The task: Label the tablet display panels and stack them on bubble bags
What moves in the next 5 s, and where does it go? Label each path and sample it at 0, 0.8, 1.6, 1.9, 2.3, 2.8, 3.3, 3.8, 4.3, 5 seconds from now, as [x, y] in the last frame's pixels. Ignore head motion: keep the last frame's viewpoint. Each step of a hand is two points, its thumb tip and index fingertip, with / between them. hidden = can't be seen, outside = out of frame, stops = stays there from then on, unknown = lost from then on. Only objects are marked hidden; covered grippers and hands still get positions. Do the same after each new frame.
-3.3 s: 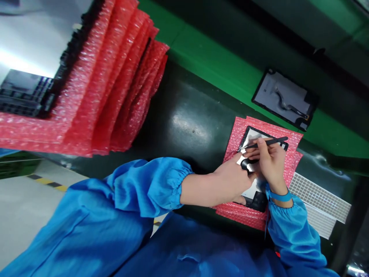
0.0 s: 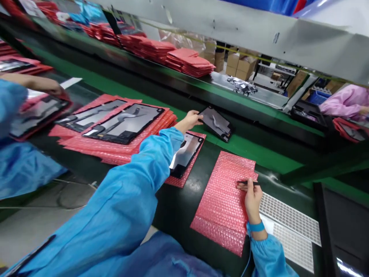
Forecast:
black tweezers: [248, 183] [277, 194] [270, 191] [270, 190] [270, 190] [271, 189] [260, 188] [259, 188] [278, 196] [291, 242]
tablet display panel with flex cable: [216, 123] [225, 192] [227, 188] stops
left hand: [206, 112]/[204, 111] [230, 166]/[230, 158] [246, 219]/[248, 206] [246, 219]/[249, 207] [245, 219]/[248, 207] [243, 224]/[248, 210] [238, 218]/[242, 201] [238, 217]/[242, 196] [239, 215]/[240, 193] [247, 270]/[260, 242]
right hand: [251, 178]/[247, 181] [274, 188]/[272, 191] [263, 186]/[261, 191] [263, 186]/[262, 190] [263, 185]/[262, 190] [267, 183]/[265, 189] [254, 183]/[253, 189] [254, 184]/[253, 189] [272, 191]/[269, 196] [281, 235]/[279, 240]

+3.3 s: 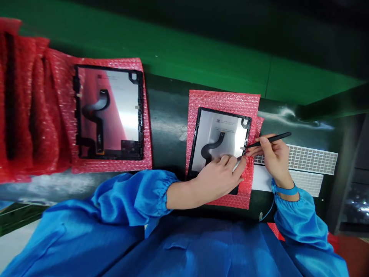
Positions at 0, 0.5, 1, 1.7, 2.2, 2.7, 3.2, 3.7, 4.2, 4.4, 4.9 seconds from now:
black tweezers: [269, 140] [268, 140] [300, 148] [302, 185] [303, 183] [286, 154] [220, 122] [220, 121] [221, 119] [264, 123] [295, 145]
tablet display panel with flex cable: [220, 148] [219, 149] [218, 149] [217, 149] [217, 149] [220, 153] [229, 149] [230, 149] [227, 150] [224, 151] [220, 150]
left hand: [240, 177]/[243, 157] [240, 177]/[242, 152] [242, 173]/[239, 147] [254, 211]/[266, 188] [253, 211]/[265, 186] [251, 207]/[242, 185] [221, 185]/[224, 150] [220, 185]/[221, 154] [219, 187]/[222, 151] [220, 185]/[222, 148] [239, 169]/[243, 147]
right hand: [261, 136]/[258, 140] [259, 137]/[257, 141] [293, 143]/[283, 146] [292, 181]/[288, 182] [296, 181]/[289, 181] [283, 149]/[275, 152] [208, 115]/[211, 125] [207, 116]/[210, 124] [211, 112]/[213, 123] [257, 114]/[250, 122] [297, 138]/[285, 142]

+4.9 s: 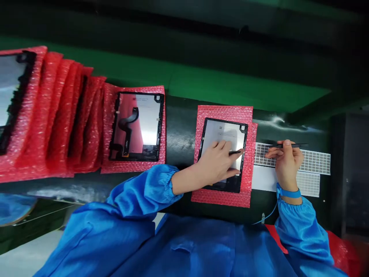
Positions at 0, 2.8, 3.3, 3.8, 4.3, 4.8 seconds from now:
black tweezers: [287, 145] [277, 148] [279, 147] [285, 147] [285, 148] [276, 145]
tablet display panel with flex cable: hidden [352, 99] [306, 123] [264, 145] [225, 165] [223, 162]
left hand: [239, 170]/[242, 150] [318, 80]/[313, 75] unknown
right hand: [287, 139]/[278, 144] [278, 142]/[266, 151] [279, 141]/[268, 151] [302, 140]/[281, 144] [282, 144]/[275, 145] [268, 142]/[266, 145]

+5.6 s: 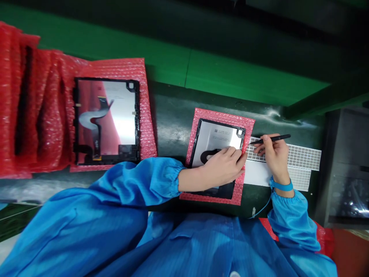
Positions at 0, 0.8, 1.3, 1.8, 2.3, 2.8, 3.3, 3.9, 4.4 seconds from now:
black tweezers: [271, 139] [266, 147] [259, 149] [259, 149] [289, 159] [292, 183] [293, 180] [225, 136] [220, 134]
tablet display panel with flex cable: [215, 158] [215, 157] [216, 157] [216, 157] [214, 156] [214, 152] [214, 152] [224, 158] [226, 157]
left hand: [244, 169]/[245, 153] [237, 186]/[243, 175] [234, 182]/[237, 163] [235, 181]/[237, 158] [236, 181]/[236, 157] [251, 210]/[262, 185] [250, 211]/[262, 184] [220, 192]/[222, 157] [217, 192]/[221, 160]
right hand: [263, 135]/[262, 138] [262, 140]/[257, 147] [253, 144]/[251, 148] [252, 145]/[250, 149] [284, 154]/[276, 158] [286, 177]/[281, 180] [289, 177]/[284, 180] [216, 130]/[217, 138] [211, 128]/[213, 134]

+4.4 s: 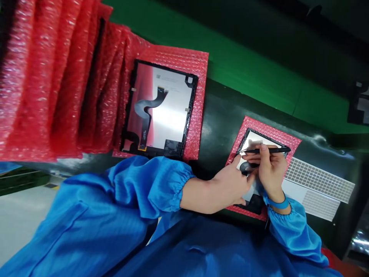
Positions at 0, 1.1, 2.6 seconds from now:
black tweezers: [266, 151] [293, 168] [290, 163]
tablet display panel with flex cable: [258, 171] [254, 174] [229, 147]
pink bubble bag: [260, 169] [259, 176] [235, 161]
left hand: [244, 203]/[251, 171] [233, 157]/[229, 155] [215, 136]/[214, 116]
right hand: [262, 143]/[254, 147] [293, 160]/[280, 162] [294, 160]/[278, 155]

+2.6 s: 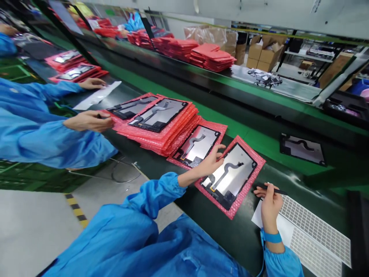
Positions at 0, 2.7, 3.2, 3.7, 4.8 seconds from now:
black tweezers: [271, 189] [323, 267] stops
tablet display panel with flex cable: [229, 175] hidden [198, 146] stops
tablet display panel with flex cable: hidden hidden [252, 162] hidden [248, 199]
pink bubble bag: [231, 178] hidden [195, 148] stops
bunch of pink bubble bags: hidden hidden hidden [305, 264] [246, 209]

